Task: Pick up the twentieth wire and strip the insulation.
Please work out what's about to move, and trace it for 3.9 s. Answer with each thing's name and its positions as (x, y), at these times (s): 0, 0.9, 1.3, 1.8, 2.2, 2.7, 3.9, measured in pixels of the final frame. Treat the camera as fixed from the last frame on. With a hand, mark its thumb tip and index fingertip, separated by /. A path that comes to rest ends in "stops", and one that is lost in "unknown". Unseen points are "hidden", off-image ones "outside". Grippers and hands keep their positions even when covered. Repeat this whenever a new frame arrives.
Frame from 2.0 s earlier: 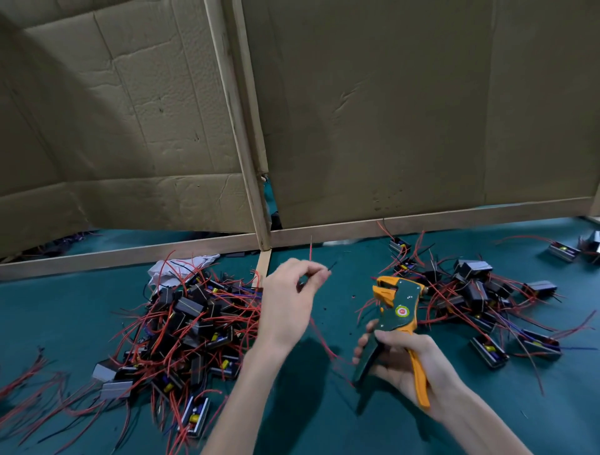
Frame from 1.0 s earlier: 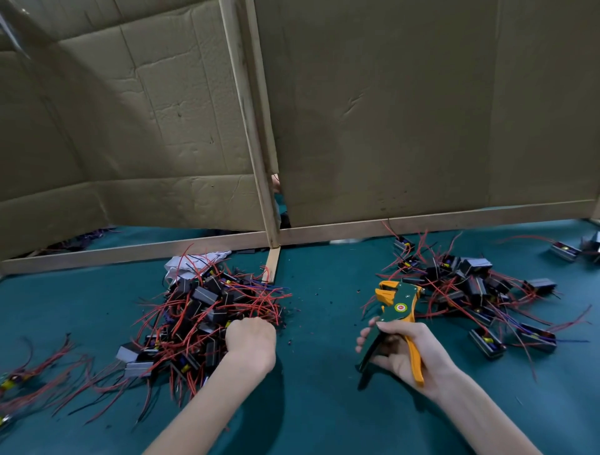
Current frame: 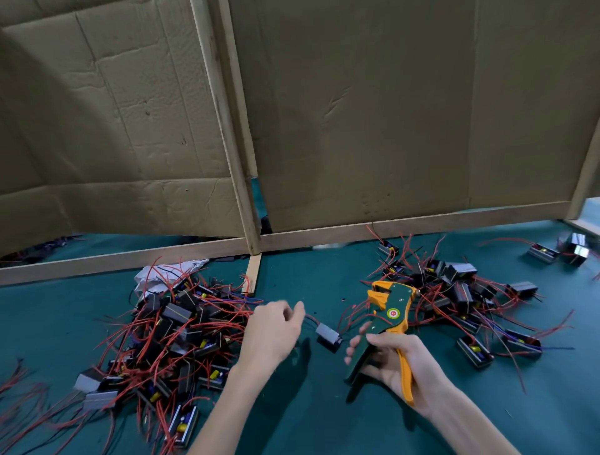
green and orange wire stripper: (392, 319) (406, 309) (432, 302) (428, 303) (413, 307) (377, 327) (373, 337)
small black module with wires: (328, 336) (341, 336) (341, 331) (343, 332) (313, 329) (309, 310) (298, 308)
left hand: (302, 304)/(291, 329) (317, 304)/(315, 304) (307, 314)/(285, 278) (309, 319)/(301, 304) (314, 294)/(310, 292) (323, 306)/(321, 311) (327, 301)/(326, 309)
right hand: (365, 345)/(355, 336) (374, 342)/(366, 320) (395, 321)/(394, 304) (392, 325)/(389, 307) (381, 340)/(374, 319) (357, 373)/(343, 351) (355, 392)/(344, 373)

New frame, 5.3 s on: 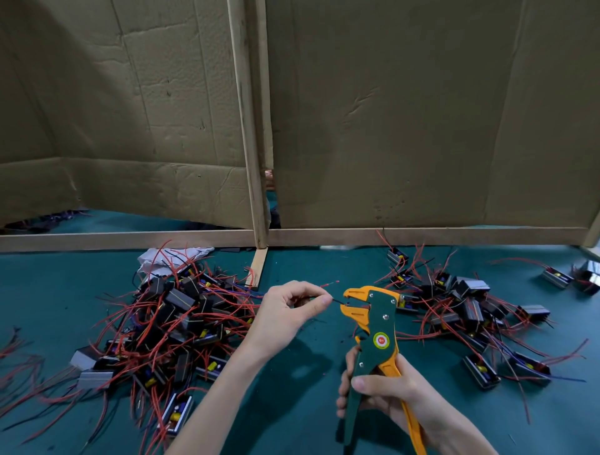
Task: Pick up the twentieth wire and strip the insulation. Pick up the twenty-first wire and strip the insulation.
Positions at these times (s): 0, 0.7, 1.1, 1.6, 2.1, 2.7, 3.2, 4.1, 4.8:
green and orange wire stripper: (380, 345) (376, 349) (376, 350) (392, 333) (389, 350) (373, 341) (375, 341) (395, 330) (386, 333)
small black module with wires: (305, 301) (304, 306) (302, 306) (301, 294) (454, 262) hidden hidden hidden hidden
left hand: (329, 299)/(330, 302) (334, 306)/(335, 312) (329, 306)/(334, 312) (326, 288)/(330, 290) (442, 271)/(460, 257) (185, 279)/(182, 281) (196, 270)/(176, 270) (289, 318)/(295, 312) (324, 314)/(314, 310)
right hand: (346, 395)/(342, 379) (346, 397)/(343, 381) (336, 382)/(349, 392) (353, 369)/(346, 352) (354, 379)/(338, 361) (348, 375)/(341, 367) (347, 371)/(340, 363) (364, 352)/(359, 346) (353, 365)/(349, 350)

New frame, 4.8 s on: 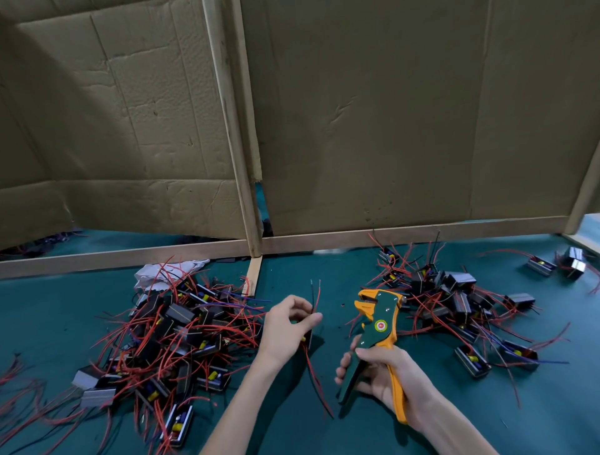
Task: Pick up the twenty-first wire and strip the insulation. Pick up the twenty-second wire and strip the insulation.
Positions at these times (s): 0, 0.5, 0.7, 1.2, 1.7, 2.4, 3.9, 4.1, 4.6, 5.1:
green and orange wire stripper: (379, 331) (372, 336) (372, 339) (371, 343) (372, 340) (376, 338) (369, 335) (374, 336) (366, 337) (366, 336)
small black module with wires: (307, 336) (301, 332) (304, 332) (306, 335) (304, 332) (306, 305) (334, 257) hidden hidden hidden
left hand: (320, 317)/(310, 314) (319, 295)/(322, 297) (326, 300)/(326, 305) (331, 303)/(325, 316) (318, 294)/(317, 307) (329, 299)/(333, 307) (352, 249)/(360, 242) (426, 263)/(444, 249) (206, 299)/(214, 288) (185, 299)/(190, 298)
right hand: (349, 364)/(345, 350) (348, 375)/(340, 361) (348, 386)/(338, 369) (346, 386)/(338, 373) (335, 367)/(354, 387) (352, 384)/(343, 369) (355, 362)/(342, 351) stops

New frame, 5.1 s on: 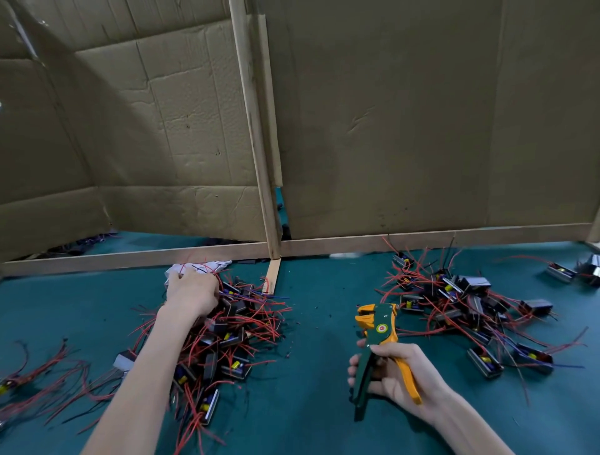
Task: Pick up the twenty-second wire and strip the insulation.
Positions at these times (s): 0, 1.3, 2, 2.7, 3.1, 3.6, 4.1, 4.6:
green and orange wire stripper: (381, 333) (393, 326) (384, 334) (378, 343) (387, 335) (388, 338) (385, 341) (377, 349)
small black module with wires: hidden (329, 340) (316, 328) (305, 332) (314, 332) (313, 300) (315, 304) (298, 331)
left hand: (212, 294)/(217, 293) (343, 319)/(342, 318) (343, 302)/(342, 305) (338, 313)/(336, 316) (330, 297)/(336, 310) (340, 297)/(343, 302) (343, 302)/(348, 308) (333, 309)/(337, 316)
right hand: (368, 354)/(354, 346) (373, 346)/(361, 334) (361, 353)/(349, 344) (348, 378)/(357, 377) (350, 363)/(354, 355) (357, 370)/(358, 360) (354, 376)/(357, 371) (334, 378)/(358, 385)

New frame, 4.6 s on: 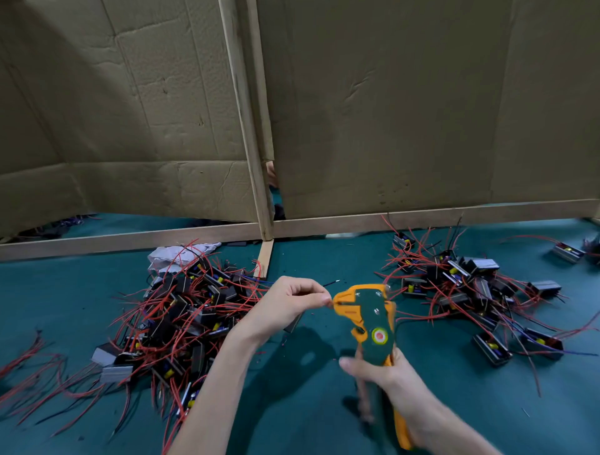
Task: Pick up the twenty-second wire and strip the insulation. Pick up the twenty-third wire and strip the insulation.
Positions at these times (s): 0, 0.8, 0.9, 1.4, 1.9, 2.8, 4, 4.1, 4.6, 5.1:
green and orange wire stripper: (379, 340) (401, 321) (403, 319) (398, 319) (400, 320) (416, 312) (382, 334) (382, 335) (385, 333) (402, 319)
small black module with wires: (292, 322) (428, 235) (461, 234) (508, 296) stops
small black module with wires: hidden hidden hidden hidden hidden (327, 324) (317, 316) (318, 317) (315, 321) (320, 310)
left hand: (330, 296)/(335, 304) (429, 209)/(434, 204) (448, 221)/(455, 205) (219, 281)/(217, 278) (216, 282)/(208, 285) (313, 314)/(324, 311) (339, 295)/(338, 304) (337, 296)/(336, 304) (329, 293)/(337, 300) (326, 287)/(328, 288)
right hand: (332, 372)/(358, 379) (363, 344)/(356, 338) (365, 343)/(359, 336) (362, 337)/(357, 337) (364, 336)/(358, 332) (377, 325)/(375, 322) (354, 380)/(353, 366) (356, 381)/(354, 368) (339, 369)/(361, 375) (364, 348)/(363, 341)

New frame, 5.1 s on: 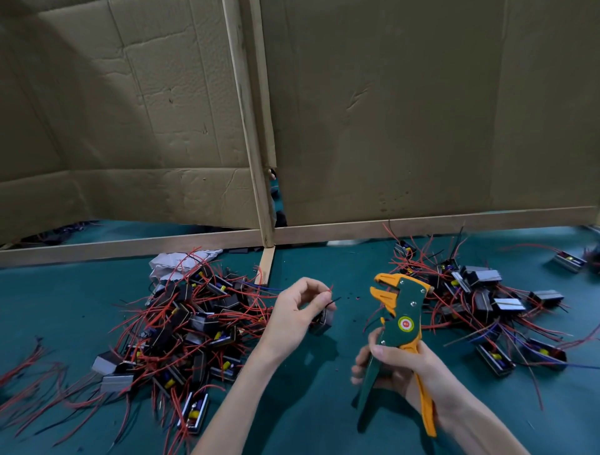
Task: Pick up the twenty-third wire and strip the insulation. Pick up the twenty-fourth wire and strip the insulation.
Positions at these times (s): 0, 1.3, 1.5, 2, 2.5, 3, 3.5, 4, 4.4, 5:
green and orange wire stripper: (404, 329) (382, 342) (400, 330) (404, 332) (396, 331) (396, 331) (396, 330) (404, 326) (411, 323) (404, 329)
small black module with wires: (322, 319) (313, 329) (325, 298) hidden hidden hidden hidden hidden hidden hidden
small black module with wires: hidden hidden hidden hidden hidden hidden (274, 271) (330, 322) (335, 331) (322, 319)
left hand: (328, 296)/(330, 296) (329, 303)/(330, 311) (330, 270)/(336, 278) (455, 280)/(478, 272) (221, 279)/(218, 267) (215, 279)/(212, 268) (295, 270)/(288, 272) (343, 323)/(340, 316) (349, 336)/(346, 333) (337, 293)/(343, 297)
right hand: (367, 358)/(366, 351) (346, 376)/(349, 368) (364, 353)/(359, 350) (365, 358)/(355, 350) (363, 354)/(359, 349) (362, 354)/(358, 348) (362, 352)/(358, 349) (369, 345)/(365, 345) (377, 339)/(372, 338) (372, 363)/(368, 352)

